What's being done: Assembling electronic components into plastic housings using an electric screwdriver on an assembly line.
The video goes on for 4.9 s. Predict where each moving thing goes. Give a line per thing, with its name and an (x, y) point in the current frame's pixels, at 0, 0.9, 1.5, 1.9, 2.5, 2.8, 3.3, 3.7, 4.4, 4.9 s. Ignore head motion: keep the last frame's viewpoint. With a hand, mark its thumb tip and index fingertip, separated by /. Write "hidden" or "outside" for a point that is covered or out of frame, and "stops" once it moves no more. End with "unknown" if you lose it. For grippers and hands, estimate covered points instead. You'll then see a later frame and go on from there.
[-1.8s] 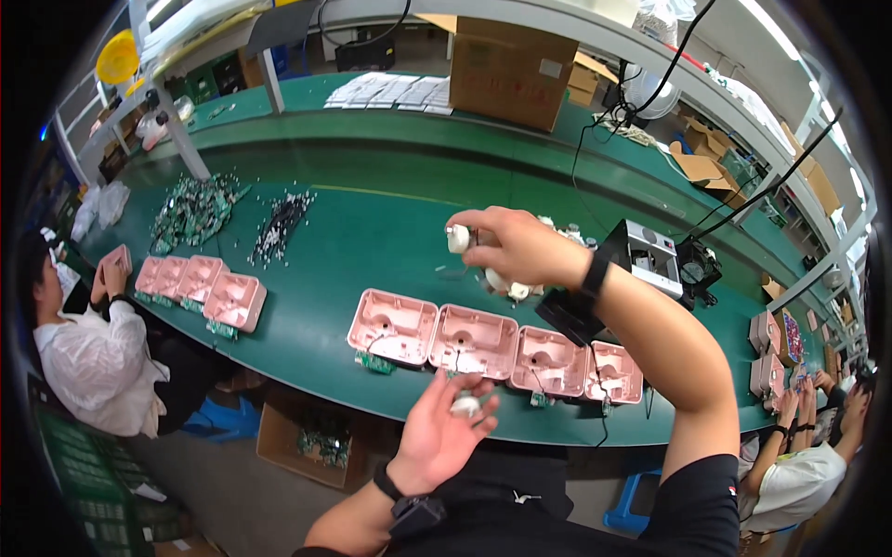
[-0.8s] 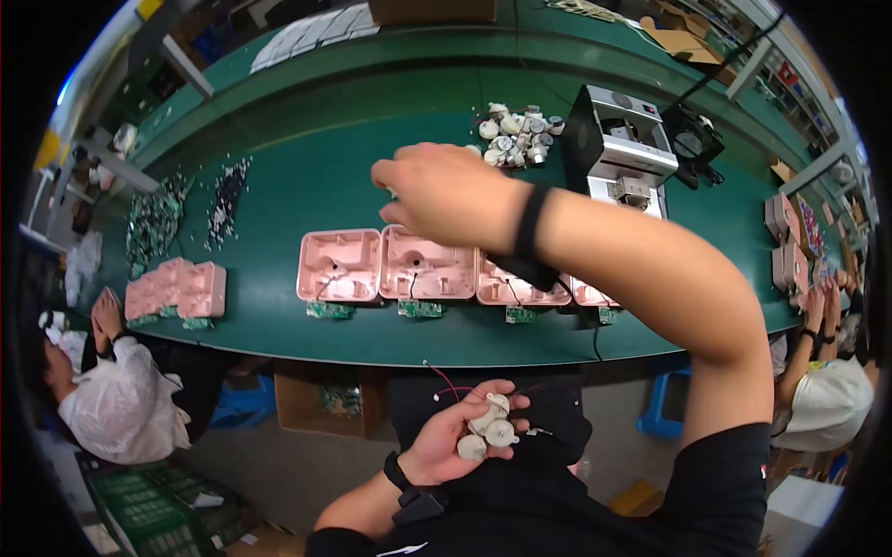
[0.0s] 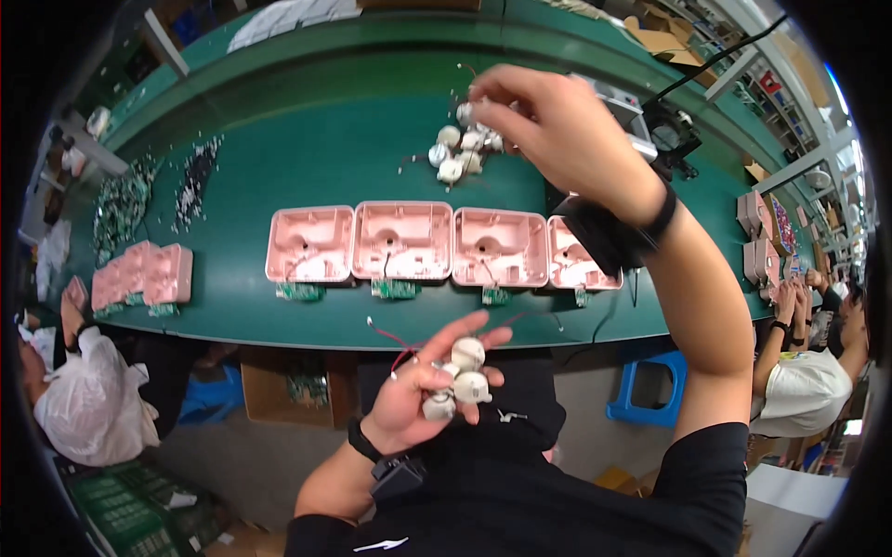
small white geared motor with wires: (478, 111) (517, 355) (508, 367) (584, 272) (576, 261) stops
small white geared motor with wires: hidden hidden hidden hidden hidden (494, 391) (501, 375) (489, 362) (493, 397) (498, 265)
small white geared motor with wires: hidden hidden hidden hidden hidden hidden (468, 380) (461, 376) (456, 389) (452, 397)
small white geared motor with wires: hidden hidden hidden hidden hidden hidden (460, 412) (461, 408) (445, 421) (434, 430)
left hand: (444, 377)/(483, 315) (486, 399)/(504, 352) (480, 363)/(510, 382) (502, 393)/(521, 382) (479, 406)/(497, 392) (484, 390)/(499, 360) (487, 390)/(505, 356) (483, 376)/(495, 350) (478, 380)/(496, 399) (457, 395)/(467, 392)
right hand: (481, 116)/(484, 99) (524, 376)/(524, 341) (517, 397)/(515, 365) (588, 289)/(592, 262) (577, 284)/(582, 255) (591, 307)/(596, 280) (510, 367)/(509, 361) (505, 380)/(504, 374) (513, 405)/(518, 383) (511, 276)/(517, 259)

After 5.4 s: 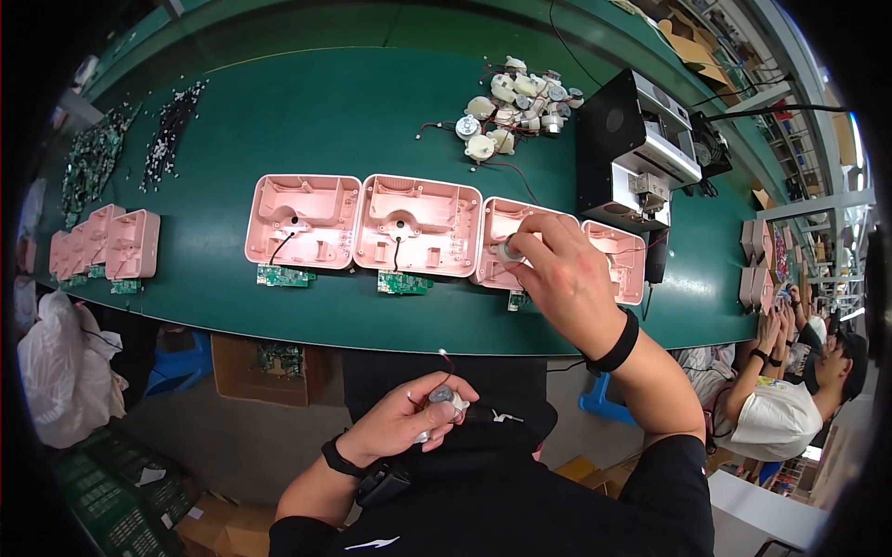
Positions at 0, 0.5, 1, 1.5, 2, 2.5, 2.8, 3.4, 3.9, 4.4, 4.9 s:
small white geared motor with wires: (446, 400) (464, 387) (458, 387) (473, 374) (464, 378) (457, 378) (444, 366) (406, 252) (398, 230) stops
small white geared motor with wires: (421, 436) hidden hidden hidden (428, 416) (409, 411) (397, 408) (372, 401) (361, 413) (370, 422) (430, 400)
left hand: (453, 409)/(471, 398) (478, 406)/(488, 376) (482, 411)/(482, 381) (474, 405)/(478, 362) (441, 371)/(462, 353) (447, 391)/(439, 346) (442, 382)/(427, 348) (363, 345)/(380, 337) (361, 365)/(377, 364) (322, 389)/(407, 347) (430, 403)/(447, 363)
right hand: (519, 266)/(521, 247) (535, 302)/(527, 279) (518, 362)/(500, 335) (485, 386)/(474, 357) (494, 374)/(481, 351) (487, 374)/(476, 358) (469, 393)/(463, 366) (434, 276)/(417, 246) (417, 238)/(409, 228) (395, 356)/(388, 327) (464, 326)/(463, 325)

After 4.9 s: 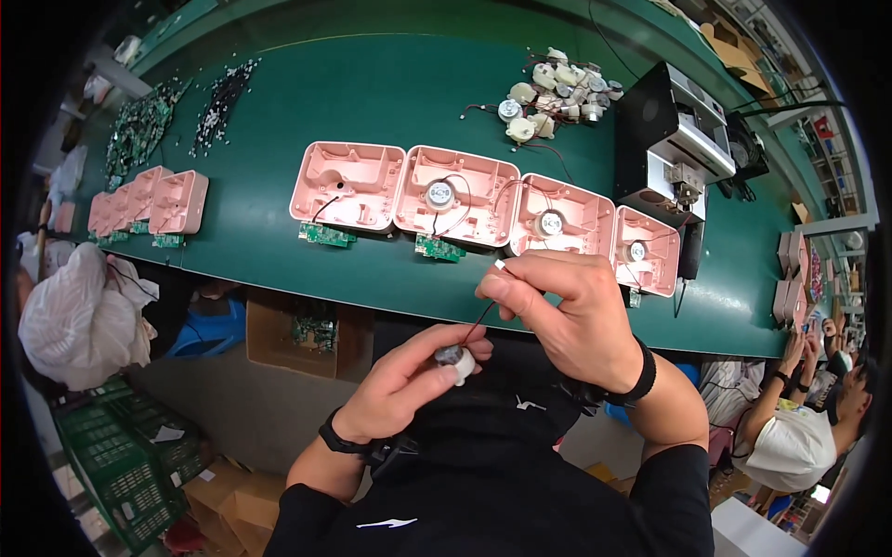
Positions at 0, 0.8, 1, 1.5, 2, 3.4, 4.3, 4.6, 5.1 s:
small white geared motor with wires: (454, 362) (431, 301) (426, 288) (336, 188) stops
black electric screwdriver: (690, 251) (690, 251) (690, 251) (690, 251) (690, 251) (828, 234) (799, 249) (769, 242) (769, 236)
left hand: (455, 369)/(476, 332) (483, 378)/(485, 337) (421, 306)/(413, 270) (337, 205)/(328, 178) (312, 205)/(302, 148) (598, 283)/(630, 259) stops
right hand: (495, 288)/(495, 289) (467, 390)/(455, 374) (458, 407)/(452, 384) (658, 333)/(680, 303) (703, 209)/(699, 207) (807, 190)/(799, 194) (772, 216)/(772, 208) (735, 219)/(740, 210) (738, 211)/(743, 203)

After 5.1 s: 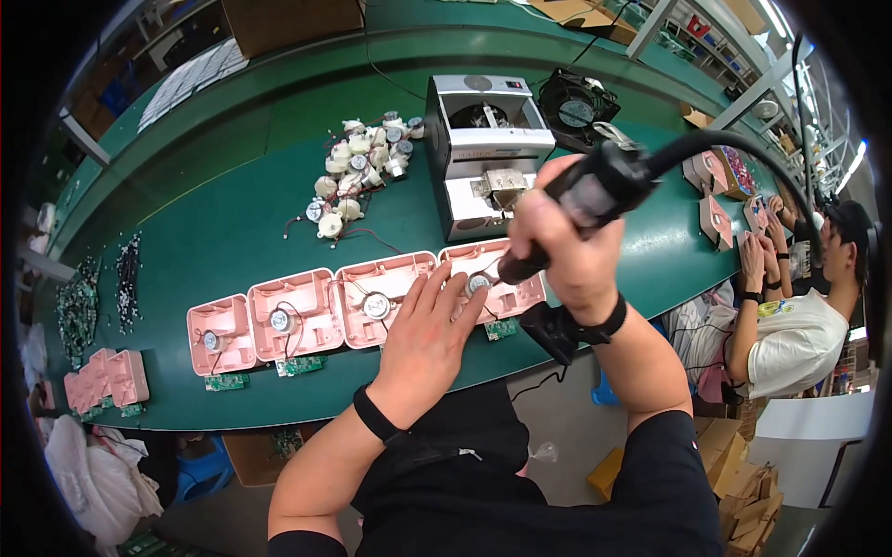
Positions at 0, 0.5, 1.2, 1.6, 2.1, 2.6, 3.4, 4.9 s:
black electric screwdriver: (576, 209) (610, 122) (530, 226) (533, 217) (598, 121) (551, 247) (426, 246) (494, 235)
pink plastic housing: (387, 298) (387, 298) (387, 298) (387, 298) (387, 298) (387, 298) (401, 293) (466, 287)
left hand: (460, 326)/(480, 289) (470, 330)/(462, 246) (473, 329)/(461, 249) (472, 327)/(458, 248) (488, 324)/(476, 243) (393, 357)/(381, 294) (382, 344)/(395, 305) (453, 331)/(427, 252)
right hand: (536, 198)/(546, 181) (573, 81)/(572, 83) (484, 220)/(502, 197) (499, 208)/(512, 184) (565, 90)/(567, 86) (518, 220)/(522, 179) (392, 248)/(406, 219) (444, 239)/(461, 203)

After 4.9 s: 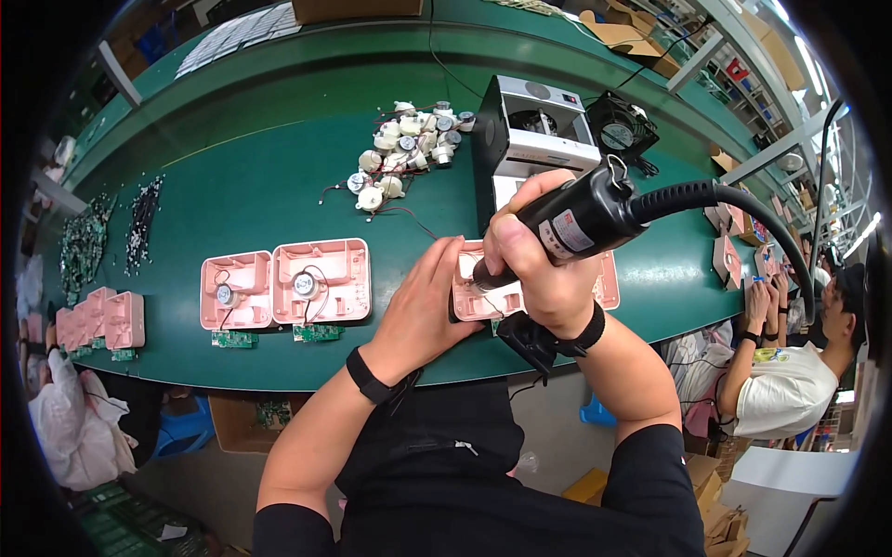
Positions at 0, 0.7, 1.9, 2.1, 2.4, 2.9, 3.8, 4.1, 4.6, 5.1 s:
black electric screwdriver: (557, 227) (665, 216) (501, 223) (458, 214) (439, 214) (639, 196) (486, 199) (427, 204) (409, 206) (658, 149)
pink plastic housing: (321, 281) (321, 281) (382, 279) (378, 280) (390, 276) stops
pink plastic housing: (236, 291) (236, 291) (285, 299) (280, 300) (292, 295) stops
left hand: (473, 322)/(463, 240) (466, 323)/(456, 239) (377, 326)/(371, 282) (384, 333)/(378, 287) (383, 334)/(378, 290) (373, 329)/(376, 288) (378, 328)/(402, 284) (379, 333)/(403, 282) (382, 331)/(405, 282) (288, 299)/(255, 256)
right hand: (497, 226)/(518, 196) (665, 186)/(665, 166) (433, 218)/(452, 179) (394, 217)/(415, 185) (381, 219)/(400, 189) (630, 159)/(635, 141) (410, 199)/(427, 161) (364, 219)/(384, 185) (358, 220)/(374, 191) (644, 108)/(644, 103)

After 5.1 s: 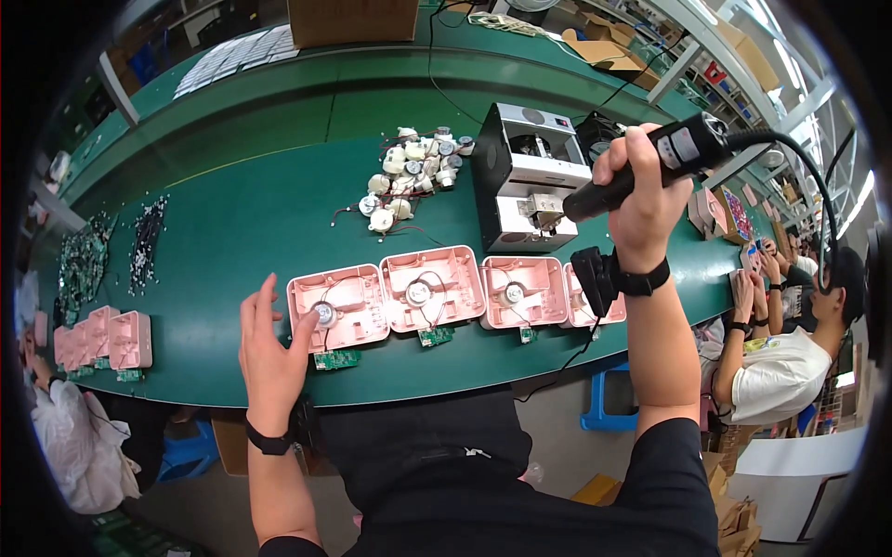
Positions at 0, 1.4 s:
black electric screwdriver: (644, 167) (332, 240)
left hand: (307, 317)/(272, 276) (332, 307)/(303, 268)
right hand: (632, 133)/(631, 128) (297, 263)/(299, 238)

